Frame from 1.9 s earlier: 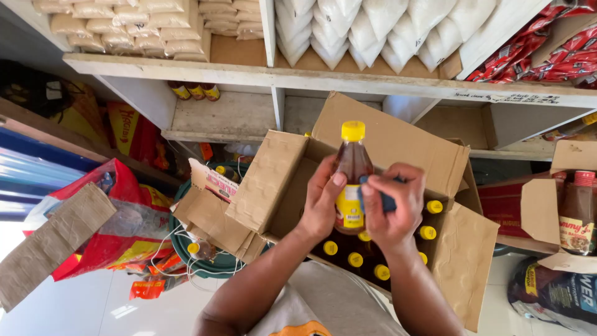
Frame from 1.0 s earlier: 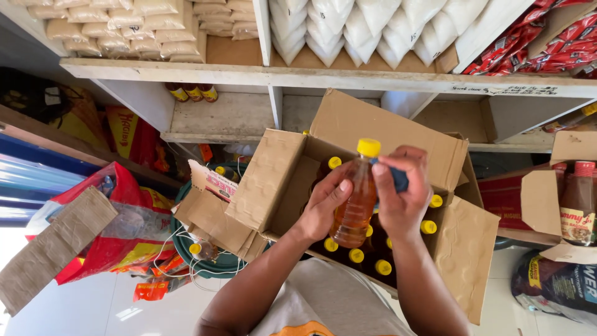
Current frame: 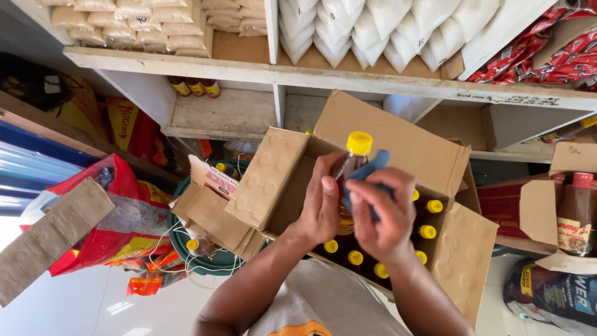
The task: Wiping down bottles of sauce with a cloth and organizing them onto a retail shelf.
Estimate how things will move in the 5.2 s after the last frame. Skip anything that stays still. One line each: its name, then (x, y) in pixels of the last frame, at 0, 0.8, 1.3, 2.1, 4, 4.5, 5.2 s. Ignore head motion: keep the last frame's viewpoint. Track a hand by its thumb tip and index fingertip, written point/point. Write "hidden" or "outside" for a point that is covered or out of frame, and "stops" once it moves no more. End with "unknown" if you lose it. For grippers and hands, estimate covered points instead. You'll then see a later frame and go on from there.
yellow-capped sauce bottle: (350, 182) (348, 168) (331, 165) (302, 182) (219, 103) (220, 101) (221, 88)
blue cloth: (368, 179) (370, 200) (367, 198) (360, 218) hidden hidden (307, 201)
left hand: (330, 183)/(345, 156) (321, 178)/(335, 138) (293, 135)/(341, 149) (300, 192)/(285, 164) unknown
right hand: (352, 193)/(351, 187) (359, 204)/(369, 193) (346, 208)/(365, 204) (346, 206)/(353, 193) (206, 97)/(204, 87) (207, 98)/(206, 82) (249, 134)/(250, 119)

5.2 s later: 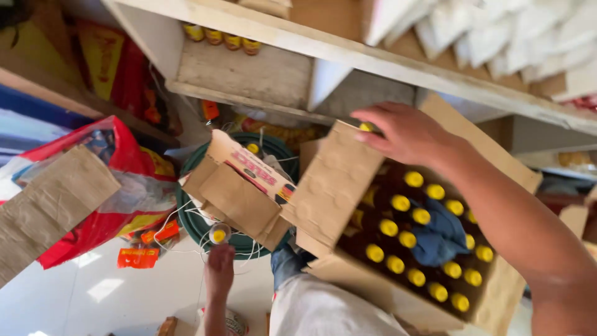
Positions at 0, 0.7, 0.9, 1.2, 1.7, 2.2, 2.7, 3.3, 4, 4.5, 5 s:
yellow-capped sauce bottle: (372, 253) (351, 232) (362, 230) (419, 219) (430, 230) (437, 246) (435, 234) (432, 206) (441, 204) (453, 212) (455, 246)
blue cloth: (437, 235) (504, 256) (548, 279) outside (561, 276) (583, 278) (595, 272) (584, 297) outside outside outside
left hand: (230, 250)/(228, 247) (385, 253)/(374, 237) (408, 255)/(401, 232) (458, 209)/(464, 188) (491, 213)/(495, 196) (504, 222)/(510, 207) (496, 207)/(502, 191) (485, 187)/(480, 182) (500, 200)/(481, 174) (505, 202)/(512, 191) (529, 238)/(509, 231)
right hand: (361, 137)/(357, 114) (487, 256)/(502, 233) (550, 279)/(543, 240) outside/(590, 254) (496, 268)/(522, 252) (516, 267)/(535, 255) (530, 258)/(540, 241) (493, 285)/(560, 271) (533, 300)/(552, 269) (530, 286)/(566, 262) (582, 268)/outside

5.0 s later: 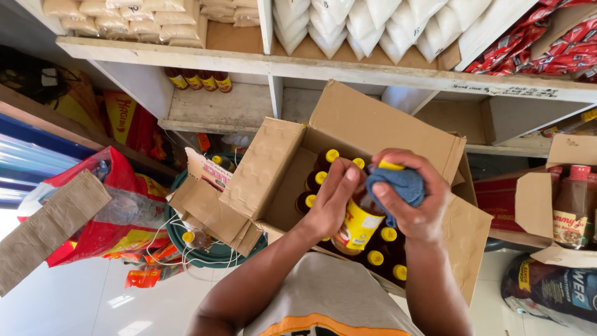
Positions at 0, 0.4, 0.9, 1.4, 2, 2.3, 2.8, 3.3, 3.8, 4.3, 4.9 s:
yellow-capped sauce bottle: (364, 213) (381, 193) (382, 193) (362, 158) (355, 152) (362, 159) (358, 162) (381, 195) (365, 195) (361, 189) (353, 169)
blue cloth: (396, 188) (426, 179) (431, 185) (386, 198) (375, 219) (380, 217) (379, 202) (411, 167) (397, 168) (386, 175) (371, 191)
left hand: (357, 177)/(359, 179) (391, 236)/(382, 185) (391, 229)/(386, 193) (340, 156)/(370, 158) (331, 148)/(364, 150) (336, 157)/(372, 157) (336, 163)/(353, 150) (374, 203)/(375, 161) (363, 188)/(364, 170) (341, 166)/(363, 153) (338, 148)/(347, 138)
right hand: (373, 188)/(384, 161) (409, 176)/(429, 140) (413, 186)/(426, 139) (364, 207)/(377, 187) (353, 215)/(369, 204) (359, 213)/(375, 200) (364, 205)/(380, 189) (406, 168)/(430, 155) (401, 167)/(402, 155) (389, 178)/(394, 161) (364, 193)/(384, 178)

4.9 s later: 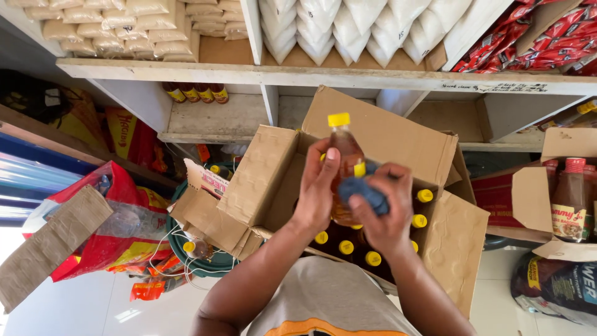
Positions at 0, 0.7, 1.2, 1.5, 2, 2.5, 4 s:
yellow-capped sauce bottle: (346, 171) (331, 175) (340, 185) (358, 207) (359, 214) (352, 225) (348, 200)
blue cloth: (364, 192) (368, 201) (375, 200) (378, 185) (394, 182) (391, 184) (384, 183)
left hand: (330, 150)/(340, 141) (320, 149)/(338, 154) (344, 186)/(341, 156) (370, 220)/(349, 153) (369, 234)/(357, 160) (361, 234)/(365, 174) (362, 218)/(336, 146)
right hand: (356, 194)/(376, 178) (351, 207)/(373, 199) (372, 196)/(376, 186) (370, 191)/(401, 147) (380, 180)/(379, 161) (380, 182)/(378, 161) (387, 182)/(378, 155)

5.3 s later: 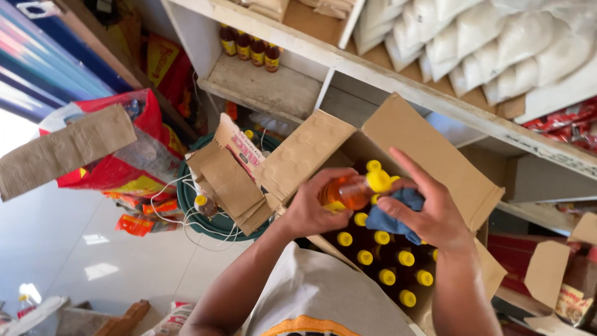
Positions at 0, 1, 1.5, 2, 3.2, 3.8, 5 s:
yellow-capped sauce bottle: (350, 191) (280, 70) (276, 67) (278, 60) stops
yellow-capped sauce bottle: hidden hidden hidden hidden (337, 207) (353, 246) (366, 266)
blue cloth: (396, 214) (267, 68) (265, 63) (268, 71) (459, 268) (370, 212) (414, 217)
right hand: (387, 196)/(390, 164) (259, 60)/(266, 50) (256, 51)/(268, 39) (257, 61)/(263, 43) (506, 278)/(491, 249) (358, 228)/(370, 197) (388, 219)/(427, 191)

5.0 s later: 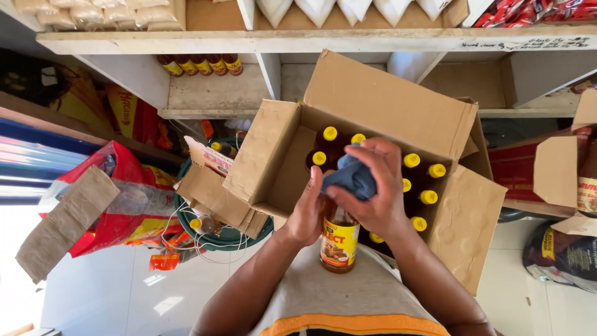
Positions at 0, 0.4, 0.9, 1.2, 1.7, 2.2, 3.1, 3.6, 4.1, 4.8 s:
yellow-capped sauce bottle: (340, 229) (346, 225) (346, 209) (348, 207) (351, 220) (347, 209) (361, 215) (333, 175) (344, 174) (346, 189)
blue cloth: (350, 177) (352, 179) (356, 168) (363, 164) (391, 168) (353, 177) (365, 172) (361, 179) (369, 165) (365, 177)
left hand: (311, 166)/(349, 177) (355, 256)/(357, 214) (354, 242)/(353, 214) (355, 238)/(352, 212) (338, 255)/(369, 229) (349, 242)/(346, 192) (342, 229)/(372, 217) (329, 174)/(336, 156) (333, 165)/(350, 159) (336, 182)/(352, 160)
right hand: (332, 186)/(351, 152) (346, 185)/(356, 170) (348, 181)/(355, 166) (362, 166)/(368, 143) (441, 148)/(402, 153) (374, 171)/(368, 159) (404, 148)/(385, 146) (362, 196)/(361, 181) (354, 167)/(363, 153) (348, 173)/(364, 160)

